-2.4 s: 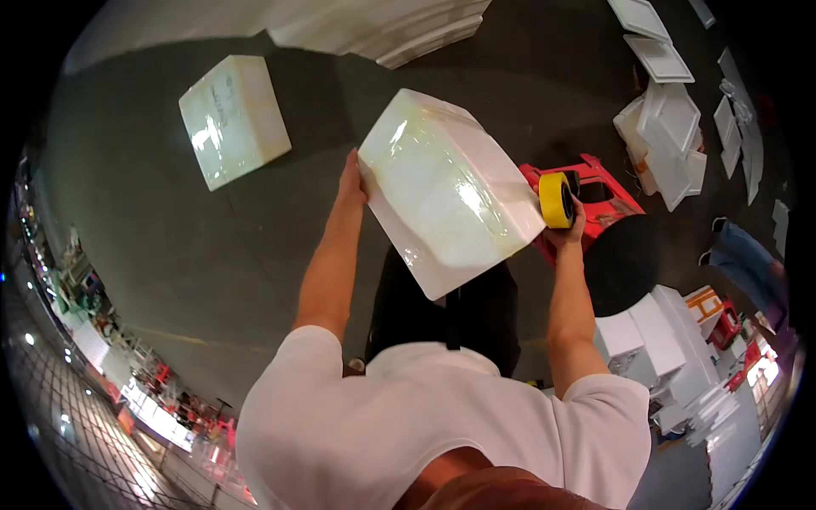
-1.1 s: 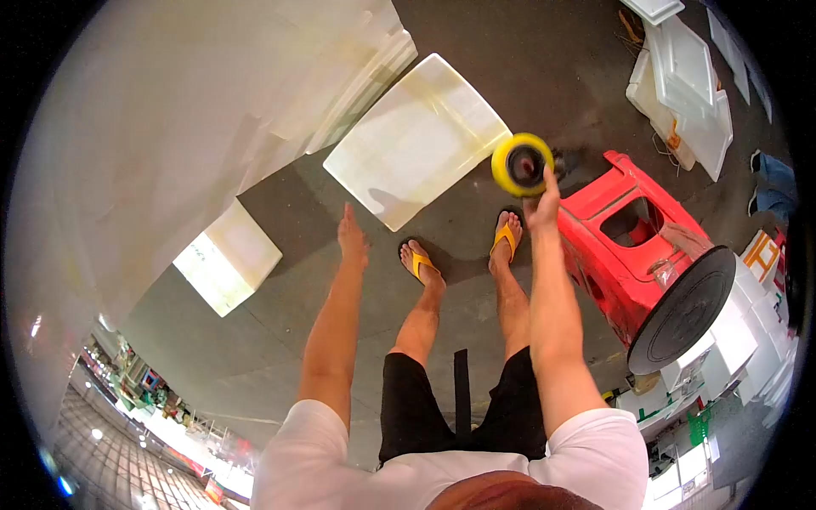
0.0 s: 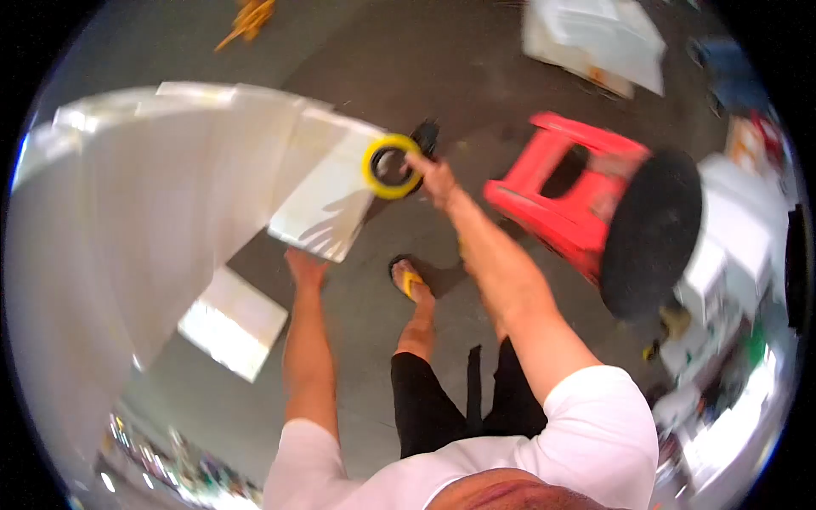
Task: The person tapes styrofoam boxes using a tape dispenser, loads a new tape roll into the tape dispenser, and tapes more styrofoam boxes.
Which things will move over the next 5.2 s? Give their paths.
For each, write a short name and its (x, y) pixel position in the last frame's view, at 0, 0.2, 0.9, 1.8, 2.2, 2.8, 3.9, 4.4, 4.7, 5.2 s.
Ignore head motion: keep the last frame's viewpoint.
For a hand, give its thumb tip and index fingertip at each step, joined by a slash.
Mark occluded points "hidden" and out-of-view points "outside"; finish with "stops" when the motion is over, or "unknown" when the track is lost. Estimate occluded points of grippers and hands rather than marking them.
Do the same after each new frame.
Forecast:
tape dispenser with yellow tape roll: (395, 164) (516, 337) (525, 473) (681, 421) (751, 342) (758, 318) (759, 332) (744, 349) (773, 341) (762, 316)
foil-lined white styrofoam box: hidden (736, 240) (736, 240) (736, 240) (736, 240) (749, 264) (773, 348) hidden hidden (764, 398)
white styrofoam lid: hidden hidden hidden outside outside outside outside hidden hidden (747, 322)
left hand: (286, 250)/(295, 243) (344, 285)/(345, 290) (519, 373)/(510, 362) (728, 320)/(725, 320) (755, 289)/(751, 279) (763, 277)/(761, 266) (748, 336)/(741, 332) unknown
right hand: (407, 156)/(400, 158) (541, 330)/(535, 306) (533, 475)/(523, 472) (683, 430)/(679, 421) (751, 352)/(749, 344) (761, 323)/(759, 315) (768, 327)/(764, 318) (752, 351)/(749, 340) (780, 342)/(778, 330) (777, 309)/(769, 293)

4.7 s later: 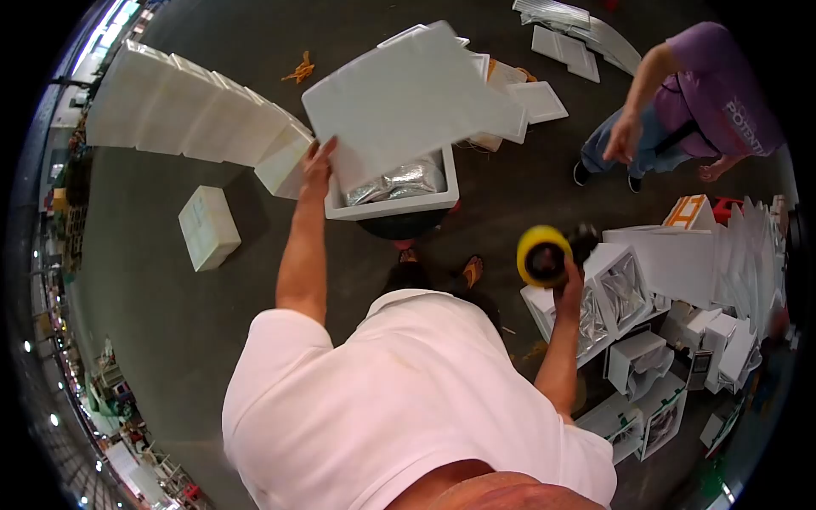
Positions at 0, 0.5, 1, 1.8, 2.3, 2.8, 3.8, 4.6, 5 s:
tape dispenser with yellow tape roll: (547, 256) (425, 175) (433, 180) (507, 259) (490, 230) (473, 201) (476, 183) (476, 193) (477, 229)
foil-lined white styrofoam box: (393, 182) (355, 172) (348, 164) (434, 184) (435, 171) (426, 159) (440, 176) (442, 167) (425, 171)
white styrofoam lid: (398, 105) (374, 162) (372, 159) (414, 170) (413, 163) (400, 156) (409, 179) (411, 164) (402, 170)
left hand: (334, 140)/(331, 134) (326, 175)/(313, 169) (335, 178)/(315, 164) (441, 208)/(460, 180) (442, 203)/(459, 178) (453, 169)/(453, 137) (450, 183)/(451, 157) (441, 187)/(443, 162) (443, 142)/(425, 123)
right hand: (567, 258)/(563, 249) (435, 158)/(435, 159) (440, 166)/(451, 169) (526, 256)/(519, 248) (501, 211)/(499, 199) (479, 181)/(476, 166) (476, 164)/(473, 151) (474, 174)/(469, 160) (481, 213)/(482, 194)

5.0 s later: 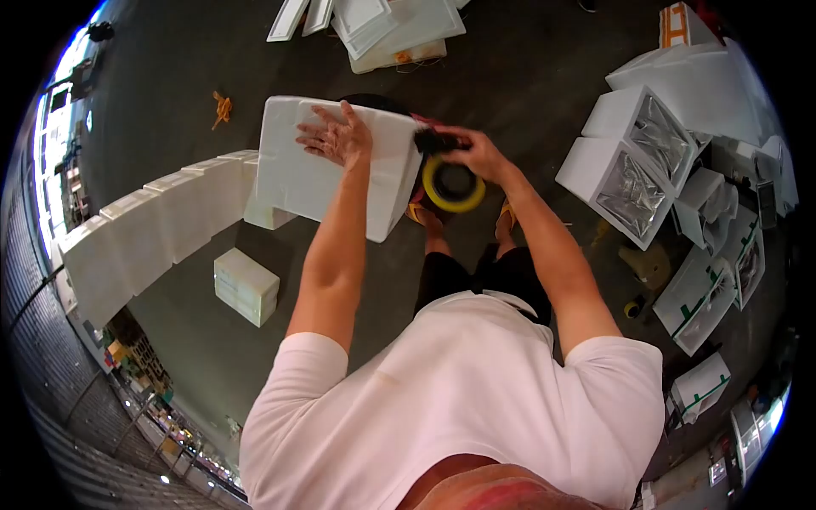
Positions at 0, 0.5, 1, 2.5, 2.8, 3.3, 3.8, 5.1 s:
tape dispenser with yellow tape roll: (451, 178) (460, 185) (410, 146) (436, 158) (460, 199) (464, 215) (438, 223) (471, 171)
foil-lined white styrofoam box: (342, 166) (337, 148) (334, 164) (349, 157) (346, 162) (347, 150) (343, 145) (357, 144)
white styrofoam lid: (334, 166) (327, 148) (319, 163) (338, 156) (337, 165) (334, 152) (329, 148) (345, 144)
left hand: (353, 106)/(321, 101) (352, 96)/(326, 86) (348, 110)/(323, 92) (376, 131)/(355, 107) (342, 103)/(311, 102) (373, 105)/(344, 90) (333, 89)/(304, 94) (403, 152)/(395, 108)
right hand: (444, 159)/(434, 133) (453, 164)/(443, 138) (401, 124)/(396, 103) (424, 137)/(409, 116) (454, 179)/(443, 155) (454, 197)/(441, 171) (428, 199)/(424, 170) (485, 150)/(486, 138)

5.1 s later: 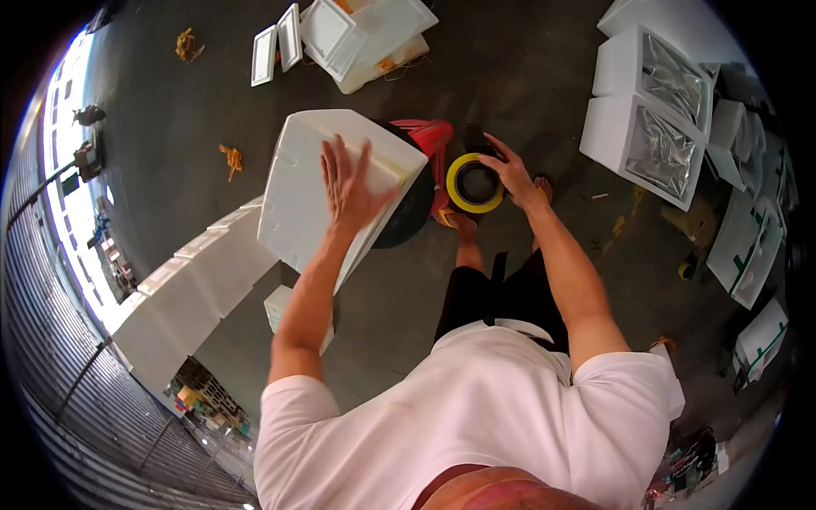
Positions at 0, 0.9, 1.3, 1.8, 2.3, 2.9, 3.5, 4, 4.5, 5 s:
tape dispenser with yellow tape roll: (476, 181) (467, 198) (480, 207) (465, 193) (463, 173) (467, 213) (410, 138) (319, 190) (361, 296) (472, 260)
foil-lined white styrofoam box: (342, 191) (352, 208) (366, 196) (355, 197) (356, 194) (347, 193) (318, 210) (307, 239) (278, 259) (314, 209)
white styrofoam lid: (329, 195) (333, 228) (345, 204) (332, 202) (333, 198) (323, 204) (306, 225) (303, 244) (308, 304) (368, 186)
left hand: (393, 184)/(368, 141) (279, 149)/(248, 178) (377, 159)/(327, 137) (363, 152)/(318, 129) (395, 171)/(350, 134) (311, 122)/(267, 146) (275, 145)/(255, 164) (248, 205)/(271, 204) (258, 278)/(268, 261) (237, 186)/(235, 185)
right hand: (484, 154)/(484, 138) (455, 188)/(440, 169) (468, 196)/(454, 173) (452, 179)/(439, 157) (453, 160)/(442, 139) (454, 206)/(436, 186) (429, 133)/(443, 132) (332, 183)/(314, 174) (371, 290)/(355, 281) (487, 244)/(486, 199)

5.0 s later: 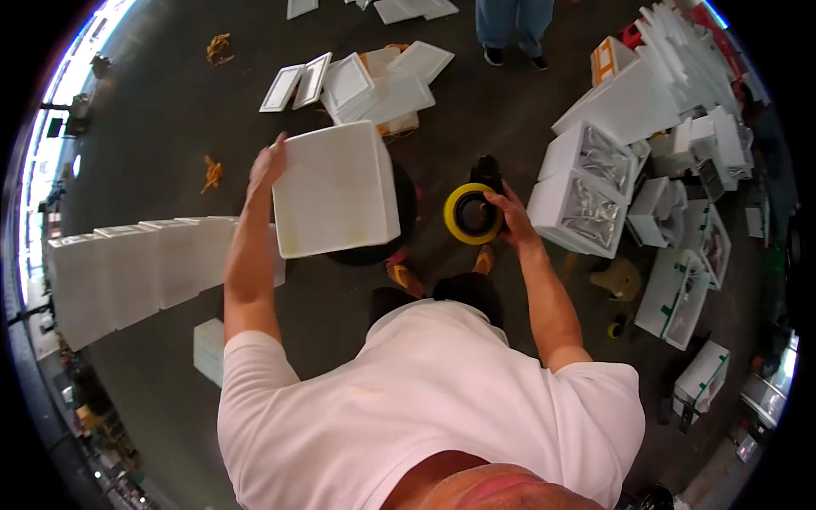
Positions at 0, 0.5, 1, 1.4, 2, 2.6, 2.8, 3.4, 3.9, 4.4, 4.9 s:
tape dispenser with yellow tape roll: (474, 212) (464, 205) (443, 198) (439, 197) (417, 187) (418, 197) (442, 239) (435, 227) (448, 185) (459, 215) (452, 220)
foil-lined white styrofoam box: (335, 189) (392, 198) (387, 189) (381, 191) (382, 182) (366, 192) (357, 195) (348, 213) (376, 196) (362, 185) (348, 185)
white styrofoam lid: (385, 182) (404, 160) (390, 151) (393, 146) hidden hidden hidden (364, 168) (382, 151) hidden hidden
left hand: (292, 140)/(276, 147) (399, 196)/(409, 168) (394, 183)/(397, 162) (365, 129)/(360, 101) (380, 149)/(377, 124) (363, 146)/(352, 136) (341, 130)/(326, 130) (301, 138)/(286, 155) (401, 192)/(401, 154) (371, 140)/(370, 123) (347, 129)/(323, 116)
right hand: (490, 192)/(486, 175) (465, 188)/(461, 177) (433, 188)/(420, 180) (429, 184)/(422, 172) (412, 172)/(406, 159) (414, 183)/(409, 172) (435, 228)/(424, 211) (443, 210)/(446, 202) (453, 165)/(447, 155) (451, 201)/(437, 186) (443, 209)/(428, 192)

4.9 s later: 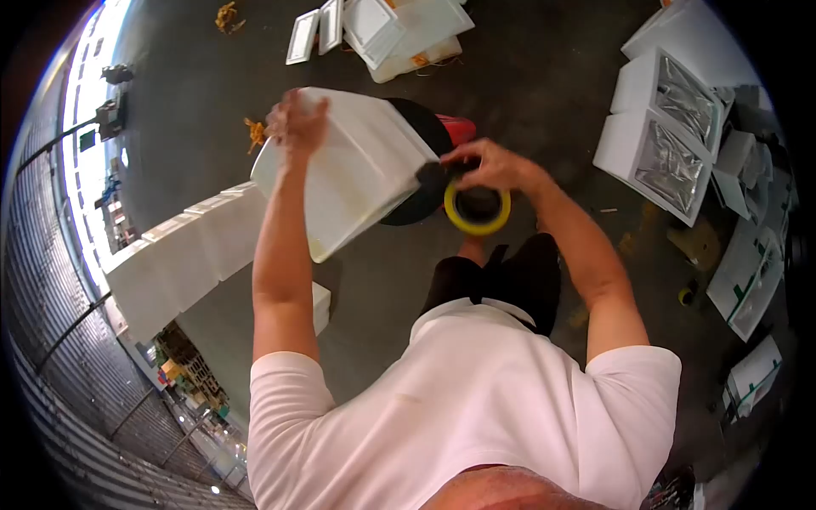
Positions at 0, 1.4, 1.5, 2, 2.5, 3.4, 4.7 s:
tape dispenser with yellow tape roll: (474, 200) (456, 214) (441, 150) (353, 105) (346, 144) (487, 157) (493, 192)
foil-lined white styrofoam box: (344, 166) (356, 189) (354, 189) (329, 189) (278, 199) (383, 153) (368, 181)
left hand: (326, 101)/(296, 93) (274, 119)/(274, 130) (271, 122)/(270, 133) (248, 233)/(269, 218) (261, 262)/(275, 234) (426, 171)/(430, 143) (314, 108)/(295, 117)
right hand: (461, 186)/(441, 163) (459, 182)/(462, 148) (453, 152)/(472, 130) (365, 75)/(344, 81) (351, 105)/(331, 120) (472, 146)/(461, 133) (483, 183)/(469, 165)

